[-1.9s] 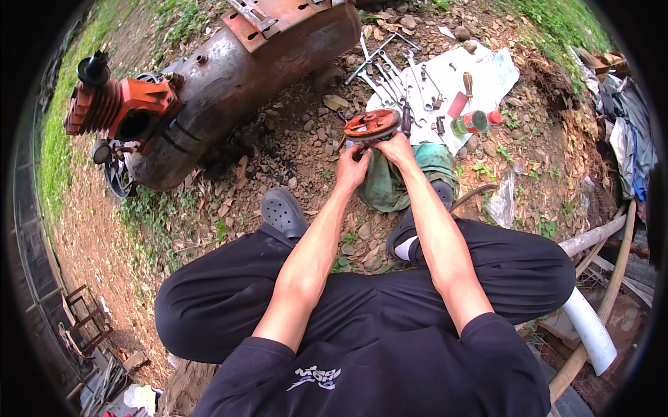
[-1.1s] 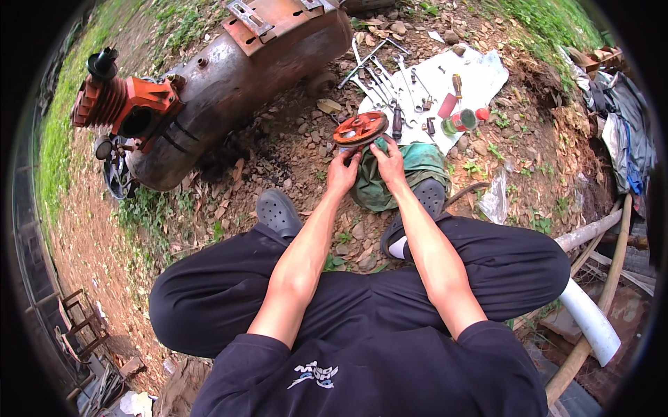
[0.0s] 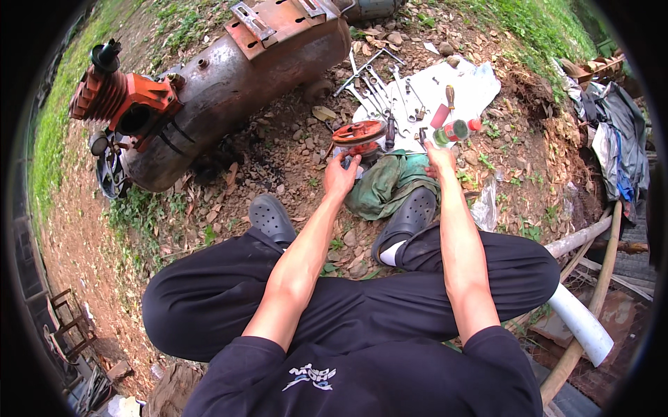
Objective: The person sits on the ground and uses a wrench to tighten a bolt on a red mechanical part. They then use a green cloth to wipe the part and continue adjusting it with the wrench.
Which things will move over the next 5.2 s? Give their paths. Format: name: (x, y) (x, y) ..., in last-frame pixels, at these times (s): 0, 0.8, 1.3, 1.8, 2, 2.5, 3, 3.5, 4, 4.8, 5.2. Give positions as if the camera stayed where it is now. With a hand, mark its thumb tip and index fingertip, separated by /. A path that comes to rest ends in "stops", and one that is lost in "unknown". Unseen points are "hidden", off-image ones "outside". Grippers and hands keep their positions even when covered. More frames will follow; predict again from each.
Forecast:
small green bottle with red cap: (455, 131) (410, 148) (395, 150) (395, 152) (395, 153) (443, 119) (453, 132) stops
thin metal wrench: hidden hidden hidden hidden hidden hidden hidden (413, 157) (405, 140) (412, 146) (404, 144)
right hand: (421, 143)/(431, 156) (416, 162)/(411, 133) (408, 156)/(401, 140) (408, 157)/(399, 137) (408, 152)/(398, 140) (438, 131)/(446, 108) (440, 133)/(460, 132) (420, 165)/(420, 155) (409, 144)/(411, 138) (400, 140)/(396, 143) (383, 145)/(383, 146)

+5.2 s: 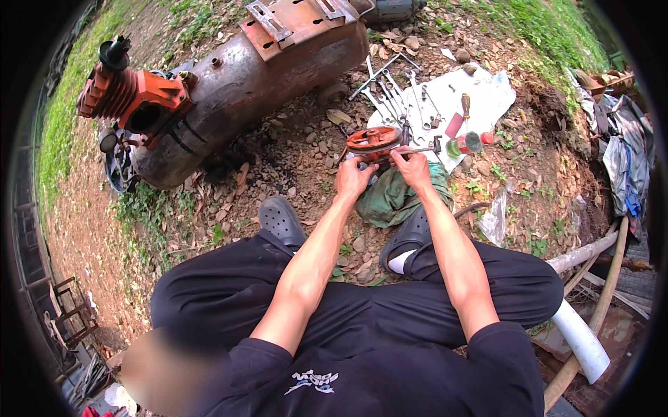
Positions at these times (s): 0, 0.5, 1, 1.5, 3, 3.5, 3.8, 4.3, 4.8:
left hand: (379, 167)/(367, 161) (379, 168)/(369, 161) (378, 168)/(368, 162) (379, 169)/(369, 162) (371, 155)/(361, 138) (373, 157)/(361, 131) (378, 164)/(344, 138) stops

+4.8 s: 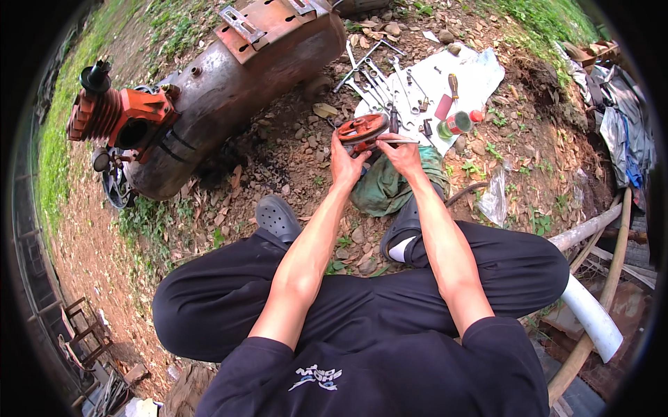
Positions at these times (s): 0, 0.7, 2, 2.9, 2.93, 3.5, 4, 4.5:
thin metal wrench: (398, 141) (397, 149) (394, 151) (397, 142) (397, 142) (406, 137) (416, 137) (410, 144)
right hand: (384, 143)/(383, 138) (385, 144)/(385, 139) (379, 147)/(379, 142) (384, 142)/(383, 138) (383, 143)/(382, 139) (389, 139)/(388, 137) (397, 137)/(399, 134) (395, 142)/(393, 139)

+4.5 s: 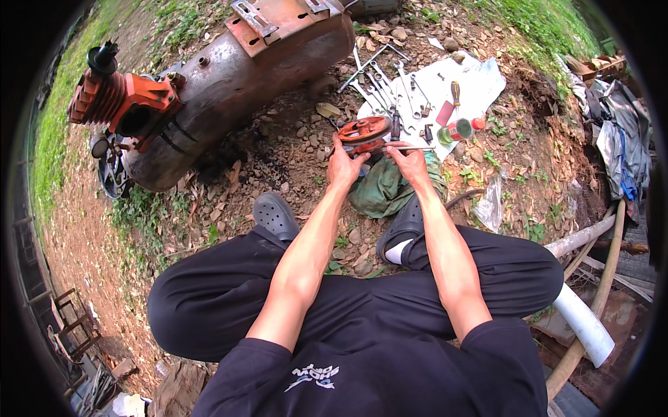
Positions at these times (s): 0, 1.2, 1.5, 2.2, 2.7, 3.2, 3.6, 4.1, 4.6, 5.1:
thin metal wrench: (411, 148) (415, 145) (421, 147) (432, 139) (410, 142) (413, 145) (400, 147) (422, 144) (401, 150) (407, 147)
right hand: (396, 145)/(394, 142) (395, 147)/(393, 143) (398, 148)/(397, 143) (407, 140)/(407, 137) (391, 143)/(391, 140) (394, 143)/(395, 141) (383, 146)/(386, 144) (403, 140)/(403, 137) (384, 147)/(385, 143) (389, 144)/(390, 142)

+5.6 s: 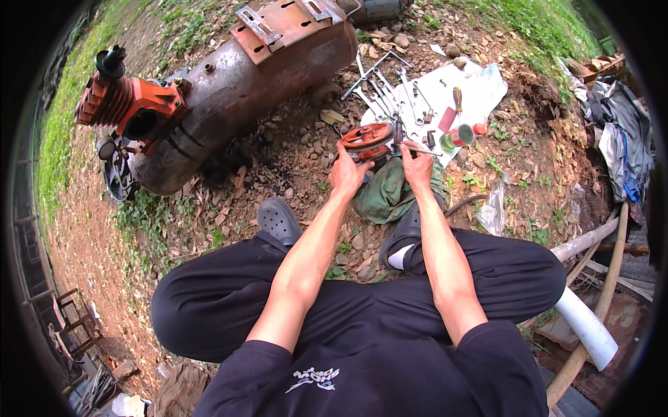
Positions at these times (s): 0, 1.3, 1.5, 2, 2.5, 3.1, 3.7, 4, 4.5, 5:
thin metal wrench: (421, 150) (376, 166) (419, 154) (387, 159) (397, 157) (418, 154) (399, 156) (423, 153) (433, 139) hidden
left hand: (373, 165)/(335, 141) (367, 165)/(333, 141) (371, 166)/(337, 140) (368, 165)/(334, 140) (370, 166)/(336, 141) (372, 166)/(337, 140) (362, 170)/(336, 141) (359, 169)/(338, 142) (362, 167)/(351, 164) (385, 188)/(378, 183)
right hand: (399, 146)/(400, 143) (362, 162)/(364, 158) (403, 146)/(403, 143) (376, 154)/(376, 151) (380, 153)/(381, 149) (403, 148)/(404, 146) (385, 152)/(386, 150) (403, 146)/(404, 144) (414, 144)/(415, 156) (425, 147)/(430, 143)

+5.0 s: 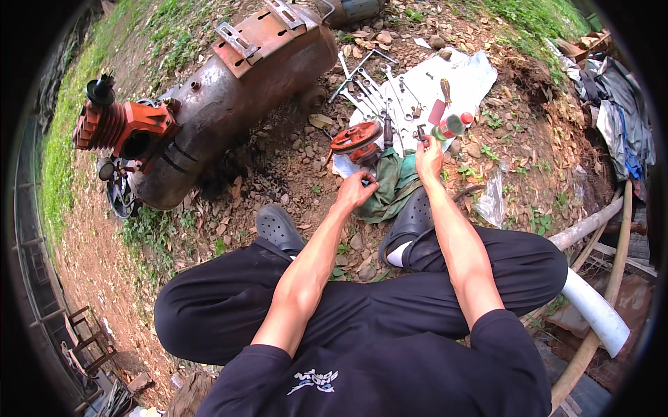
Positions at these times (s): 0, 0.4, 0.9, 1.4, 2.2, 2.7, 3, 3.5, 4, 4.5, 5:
green cloth: (392, 186) (385, 185) (383, 184) (386, 186) (393, 183) (405, 177) (406, 177) (396, 183) (391, 178) (383, 181) (385, 184)
left hand: (380, 187)/(373, 182) (372, 172)/(367, 181) (351, 166)/(343, 165) (365, 166)/(355, 161) (362, 167)/(358, 160) (365, 178)/(361, 174) (374, 169)/(368, 162) (367, 168)/(361, 172) (359, 165)/(355, 157) (353, 167)/(346, 159) (357, 169)/(353, 162)
right hand: (418, 142)/(423, 139) (395, 148)/(398, 150) (362, 157)/(377, 142) (362, 153)/(376, 144) (364, 159)/(377, 149) (363, 160)/(374, 151) (377, 144)/(383, 141) (397, 156)/(404, 153) (375, 155)/(384, 147) (390, 153)/(394, 149) (368, 156)/(381, 144)

